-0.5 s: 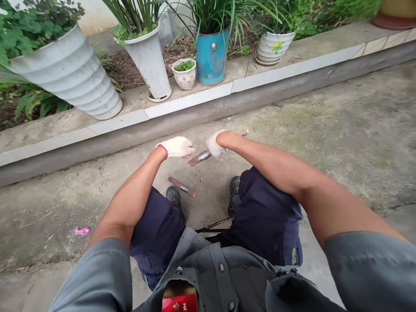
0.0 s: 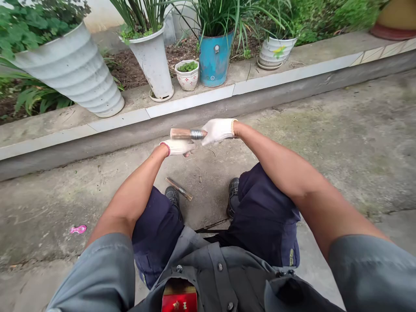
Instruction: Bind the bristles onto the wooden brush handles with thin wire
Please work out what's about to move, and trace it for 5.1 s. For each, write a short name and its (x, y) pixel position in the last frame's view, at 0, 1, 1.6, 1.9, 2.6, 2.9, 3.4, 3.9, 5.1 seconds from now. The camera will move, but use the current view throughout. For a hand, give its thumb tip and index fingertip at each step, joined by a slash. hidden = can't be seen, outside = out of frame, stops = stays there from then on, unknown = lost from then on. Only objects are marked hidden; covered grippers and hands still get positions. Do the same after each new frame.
wooden brush with wire-wrapped bristles: (196, 134) (203, 152) (200, 131) (204, 156) (202, 148) (204, 147) (199, 129) (204, 155) (199, 142)
left hand: (194, 151)/(192, 156) (189, 148)/(183, 153) (192, 149)/(188, 154) (192, 152)/(185, 158) (191, 150)/(185, 153) (193, 147)/(185, 154) (196, 148)/(188, 157) (191, 152)/(182, 158) (199, 154)/(191, 162)
right hand: (202, 148)/(207, 143) (214, 162)/(216, 157) (206, 142)/(210, 138) (218, 162)/(218, 158) (211, 159)/(213, 152) (217, 152)/(216, 148) (205, 140)/(209, 137) (219, 158)/(217, 156) (209, 149)/(207, 145)

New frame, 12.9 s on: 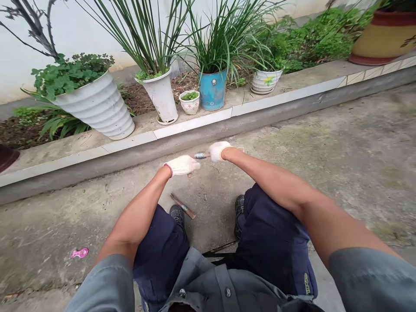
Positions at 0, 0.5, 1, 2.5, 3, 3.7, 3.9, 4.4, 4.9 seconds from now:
wooden brush with wire-wrapped bristles: (200, 156) (199, 170) (199, 150) (195, 152) (198, 165) (202, 183) (200, 175) (194, 152) (199, 150)
slim wooden brush with metal band: (183, 206) (184, 205) (185, 204) (184, 201) (184, 199) (179, 199) (184, 196) stops
left hand: (200, 166)/(192, 175) (195, 164)/(188, 171) (201, 168)/(193, 175) (196, 165)/(189, 173) (199, 167)/(191, 176) (194, 160)/(186, 169) (197, 162)/(189, 172) (194, 164)/(188, 170) (200, 166)/(191, 176)
right hand: (214, 162)/(213, 159) (212, 178)/(214, 173) (212, 156)/(212, 152) (203, 167)/(207, 163) unknown

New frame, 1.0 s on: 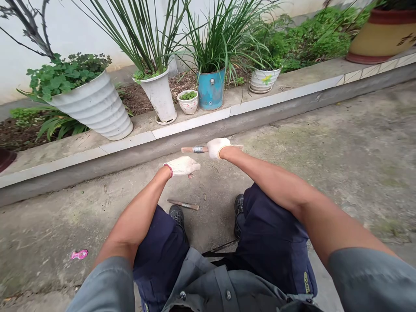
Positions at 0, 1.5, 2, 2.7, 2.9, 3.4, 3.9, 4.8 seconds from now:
wooden brush with wire-wrapped bristles: (198, 150) (193, 152) (197, 165) (201, 183) (199, 175) (193, 152) (198, 150) (199, 157)
left hand: (200, 168)/(192, 175) (195, 165)/(188, 173) (198, 167)/(190, 176) (192, 160)/(185, 169) (196, 162)/(188, 172) (193, 165)/(187, 171) (199, 167)/(190, 176) (196, 164)/(189, 173)
right hand: (211, 156)/(211, 152) (202, 168)/(206, 163) unknown

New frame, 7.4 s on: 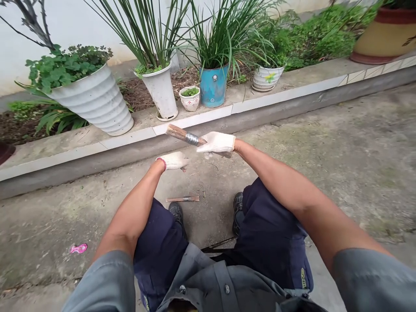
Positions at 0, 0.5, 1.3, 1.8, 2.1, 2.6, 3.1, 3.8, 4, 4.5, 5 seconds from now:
wooden brush with wire-wrapped bristles: (192, 139) (204, 162) (201, 179) (193, 136) (195, 168) (199, 145) (196, 166) (194, 148) (201, 176) (199, 140) (200, 175)
right hand: (197, 154)/(203, 152) (214, 166)/(212, 161) (219, 180)/(217, 176) (200, 149)/(204, 148) (209, 179)/(211, 174) (211, 155)/(210, 150) (208, 178)/(211, 172) (203, 162)/(206, 159) (217, 183)/(218, 178) (209, 150)/(212, 147) (216, 181)/(217, 175)

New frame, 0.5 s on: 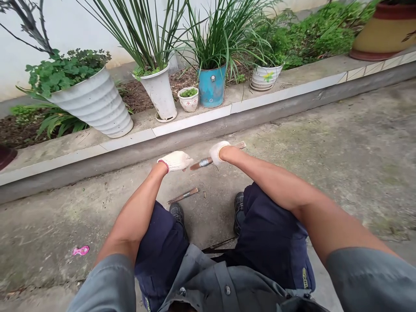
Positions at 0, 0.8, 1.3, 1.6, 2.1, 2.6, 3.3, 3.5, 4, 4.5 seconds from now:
wooden brush with wire-wrapped bristles: (204, 162) (201, 180) (192, 137) (194, 169) (198, 146) (195, 166) (193, 149) (200, 176) (199, 141) (200, 175)
right hand: (213, 166)/(211, 162) (219, 181)/(217, 176) (199, 150)/(203, 148) (208, 180)/(210, 174) (210, 155)/(210, 150) (207, 178)/(211, 173) (202, 163)/(205, 159) (217, 184)/(218, 178) (208, 151)/(211, 148) (216, 182)/(217, 176)

